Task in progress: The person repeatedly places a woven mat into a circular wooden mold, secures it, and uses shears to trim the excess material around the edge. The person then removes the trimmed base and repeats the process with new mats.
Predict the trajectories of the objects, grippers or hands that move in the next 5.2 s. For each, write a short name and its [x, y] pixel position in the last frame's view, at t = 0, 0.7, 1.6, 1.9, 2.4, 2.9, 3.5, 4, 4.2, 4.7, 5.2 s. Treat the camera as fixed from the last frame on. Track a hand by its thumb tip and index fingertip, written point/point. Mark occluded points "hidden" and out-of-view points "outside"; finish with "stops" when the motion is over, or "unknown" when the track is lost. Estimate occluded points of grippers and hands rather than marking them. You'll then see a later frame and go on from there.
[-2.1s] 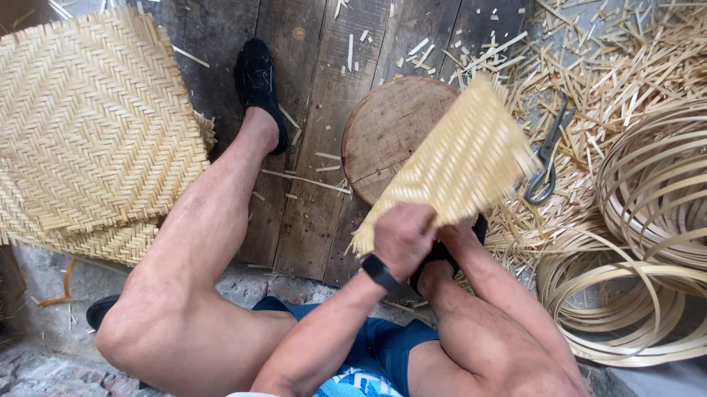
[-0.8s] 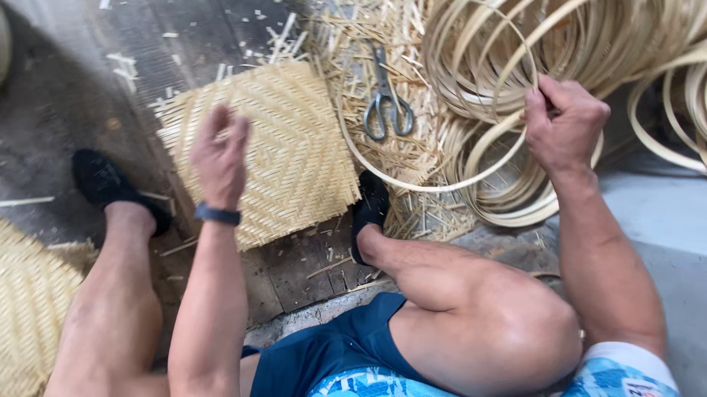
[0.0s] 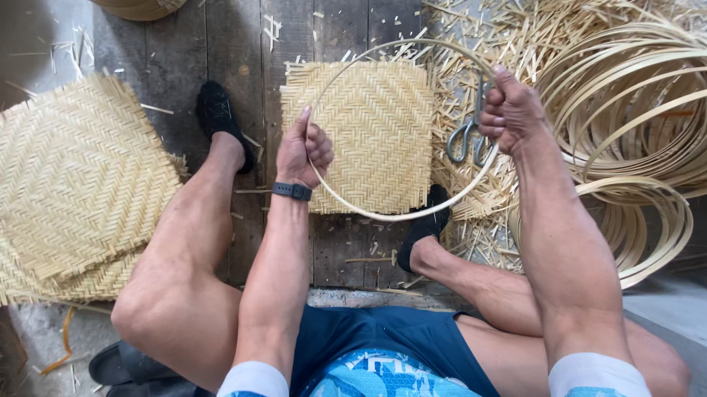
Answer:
woven bamboo mat: [359, 137] [359, 137] [359, 137] [359, 137] [359, 137] [359, 137] [359, 137] [348, 120] [348, 131] [348, 140] [349, 131]
thin bamboo hoop: [402, 129] [382, 99] [356, 131] [356, 129] [353, 139] [347, 127] [353, 127] [349, 128] [350, 135] [349, 142] [353, 136]
left hand: [298, 101]/[305, 131] [273, 104]/[291, 127] [292, 131]/[291, 124] [295, 132]/[290, 125] [360, 121]/[354, 109] [324, 174]/[325, 166] [307, 176]/[324, 169] [349, 82]/[348, 72] [348, 73]/[346, 79] [347, 71]/[340, 86] [321, 61]/[308, 45]
right hand: [495, 63]/[500, 96] [486, 84]/[474, 109] [417, 133]/[419, 127] [418, 131]/[422, 125] [413, 141]/[417, 135] [345, 185]/[346, 145] [332, 190]/[326, 161] [354, 94]/[355, 73] [355, 81]/[355, 80] [387, 88]/[386, 115] [328, 65]/[326, 73]

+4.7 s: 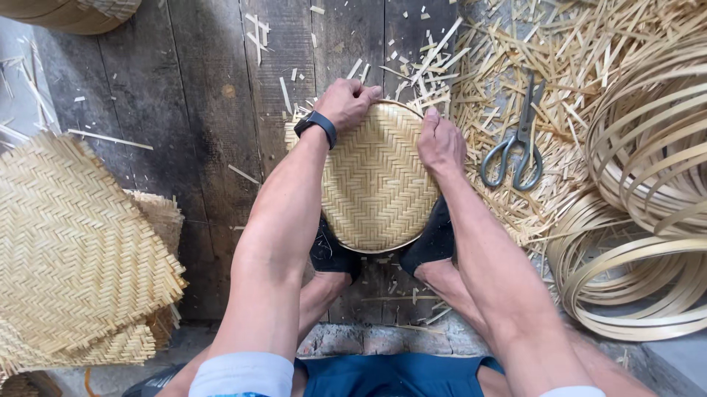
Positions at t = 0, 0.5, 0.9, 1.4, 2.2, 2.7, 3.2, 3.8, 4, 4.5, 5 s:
woven bamboo mat: [376, 174] [377, 176] [364, 167] [362, 140] [358, 146] [383, 165] [383, 179] [375, 183] [375, 165] [376, 165] [380, 169]
round wooden mold: hidden hidden hidden hidden [365, 160] [388, 174] [391, 182] [385, 189] [385, 170] stops
thin bamboo hoop: [378, 176] [383, 178] [369, 167] [366, 153] [365, 153] [389, 173] [391, 182] [384, 188] [385, 170] [385, 170] [389, 174]
metal shears: [520, 138] [520, 138] [520, 138] [520, 138] [520, 138] [520, 138] [520, 138] [500, 138] [499, 164] [468, 170] [476, 163]
left hand: [378, 87]/[366, 101] [340, 81]/[321, 53] [293, 111]/[300, 129] [291, 128]/[276, 128] [269, 143]/[285, 134] [307, 155]/[302, 150] [365, 200]/[339, 165] [426, 185]/[382, 145] [416, 198]/[412, 150] [412, 204]/[419, 155] [400, 215]/[427, 172]
right hand: [432, 107]/[427, 135] [351, 86]/[347, 87] [309, 99]/[341, 101] [448, 144]/[463, 122] [481, 132]/[461, 136] [477, 158]/[481, 141] [403, 181]/[404, 140] [483, 174]/[499, 167] [483, 195]/[490, 190] [472, 185]/[487, 185] [478, 166]/[496, 167]

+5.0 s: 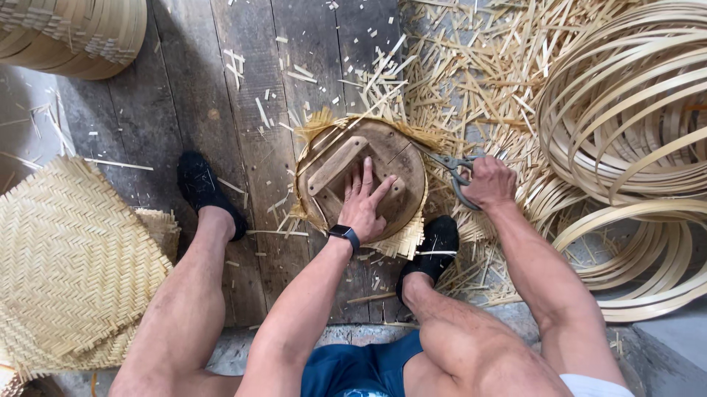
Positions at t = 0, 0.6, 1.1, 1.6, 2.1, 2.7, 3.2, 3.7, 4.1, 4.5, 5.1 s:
woven bamboo mat: [362, 183] [365, 188] [360, 194] [356, 197] [356, 194] [353, 200] [354, 198] [349, 194] [351, 191] [351, 191] [345, 188]
round wooden mold: [362, 182] [365, 187] [360, 194] [356, 197] [356, 193] [353, 200] [354, 198] [349, 194] [351, 192] [351, 192] [345, 188]
thin bamboo hoop: [362, 182] [365, 187] [360, 194] [356, 197] [356, 193] [353, 200] [354, 198] [349, 194] [351, 192] [351, 192] [345, 188]
metal shears: [451, 168] [443, 153] [438, 170] [440, 165] [426, 176] [431, 165] [434, 172] [423, 163] [424, 160] [431, 165] [406, 155]
left hand: [379, 220]/[394, 176] [370, 232]/[398, 191] [383, 230]/[381, 185] [389, 230]/[369, 181] [388, 231]/[368, 182] [377, 241]/[370, 189] [382, 213]/[349, 174] [390, 207]/[356, 164] [385, 220]/[368, 169] [376, 234]/[378, 181] [394, 194]/[352, 172]
right hand: [454, 170]/[472, 169] [458, 172]/[474, 150] [451, 173]/[462, 172] [454, 167]/[463, 162] [451, 182]/[456, 179] [453, 159]/[460, 164] [446, 161]/[458, 167] [439, 165]/[445, 168] [444, 165]/[450, 157] [457, 167]/[454, 166] [440, 156]/[434, 155]

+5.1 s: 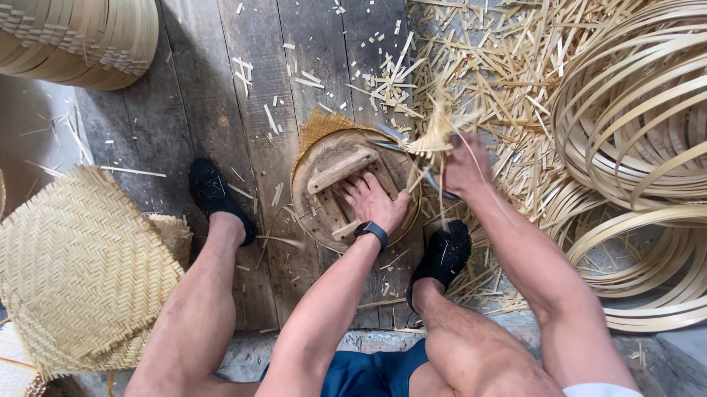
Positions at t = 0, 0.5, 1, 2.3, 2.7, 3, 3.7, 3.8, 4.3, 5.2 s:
woven bamboo mat: [356, 190] [361, 190] [364, 191] [364, 198] [369, 198] [365, 198] [375, 199] [383, 187] [381, 188] [362, 176]
round wooden mold: [356, 190] [362, 190] [364, 191] [365, 198] [371, 197] [367, 198] [373, 199] [380, 189] [380, 190] [371, 185]
thin bamboo hoop: [356, 190] [361, 190] [363, 191] [363, 199] [367, 201] [363, 201] [377, 199] [385, 187] [382, 187] [366, 171]
metal shears: [418, 157] [418, 151] [424, 154] [497, 157] [502, 145] stops
left hand: [405, 196]/[363, 174] [404, 215]/[373, 176] [395, 233]/[380, 183] [371, 224]/[381, 212] [391, 133]/[382, 133] [392, 140]/[381, 137] [318, 175]/[315, 179] [320, 178]/[318, 183] [344, 232]/[342, 234] [344, 230]/[327, 224]
right hand: [453, 156]/[448, 155] [437, 152]/[455, 147] [442, 157]/[456, 156] [504, 174]/[524, 157] [415, 190]/[424, 185] [418, 188]/[425, 187] [432, 202]/[437, 201] [439, 191]/[444, 187] [440, 205]/[443, 205] [375, 194]/[381, 167]

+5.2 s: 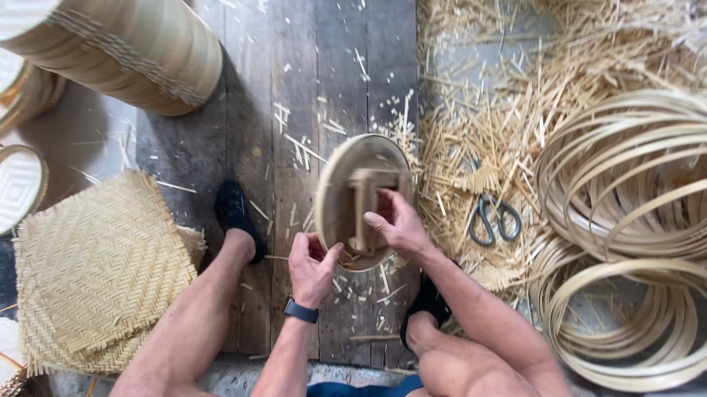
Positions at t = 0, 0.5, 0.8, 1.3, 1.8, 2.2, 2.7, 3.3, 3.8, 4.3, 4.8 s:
woven bamboo mat: [360, 203] [335, 180] [340, 179] [267, 8] stops
round wooden mold: [370, 205] [423, 238] [430, 245] [400, 203] [373, 198] stops
thin bamboo hoop: [362, 203] [336, 180] [341, 179] outside stops
woven bamboo mat: [102, 262] [102, 262] [102, 262] [102, 262] [72, 281] [65, 276] [89, 281] [95, 282] [126, 273] [289, 128] [371, 195]
left hand: [339, 248]/[324, 242] [282, 204]/[287, 197] [326, 225]/[331, 222] [261, 183]/[246, 151] [145, 248]/[139, 250] [106, 283]/[101, 286] [186, 286]/[153, 282] [167, 275]/[161, 274] [199, 219]/[203, 222] [235, 209]/[239, 214] [324, 215]/[300, 207]
right hand: [372, 215]/[379, 193] [453, 239]/[433, 226] [467, 246]/[444, 235] [446, 209]/[430, 191] [418, 235]/[412, 236] [423, 236]/[417, 240] [427, 243]/[421, 243] [456, 277]/[455, 277] [536, 322]/[532, 310] [530, 282]/[529, 254] [430, 202]/[449, 189]

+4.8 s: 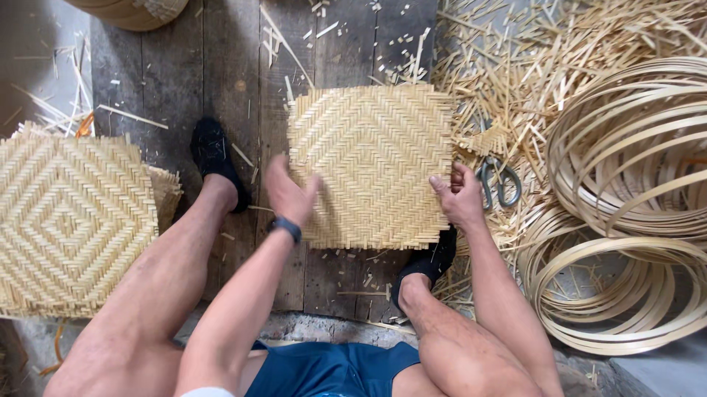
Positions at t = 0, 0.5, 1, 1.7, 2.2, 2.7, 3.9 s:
woven bamboo mat: [371, 165] [379, 164] [419, 180] [378, 163] [364, 160] [359, 155] [364, 232]
thin bamboo hoop: hidden hidden hidden hidden [631, 281] [649, 292] [429, 154]
left hand: [318, 183]/[291, 171] [318, 169]/[309, 167] [387, 229]/[386, 229] [314, 171]/[304, 164] [311, 167]/[296, 157] [306, 160]/[265, 137] [249, 73]/[265, 114]
right hand: [436, 179]/[456, 167] [407, 191]/[427, 161] [374, 210]/[377, 178] [372, 207]/[376, 172] [550, 243]/[574, 252] [585, 271]/[585, 280] [691, 135]/[662, 79]

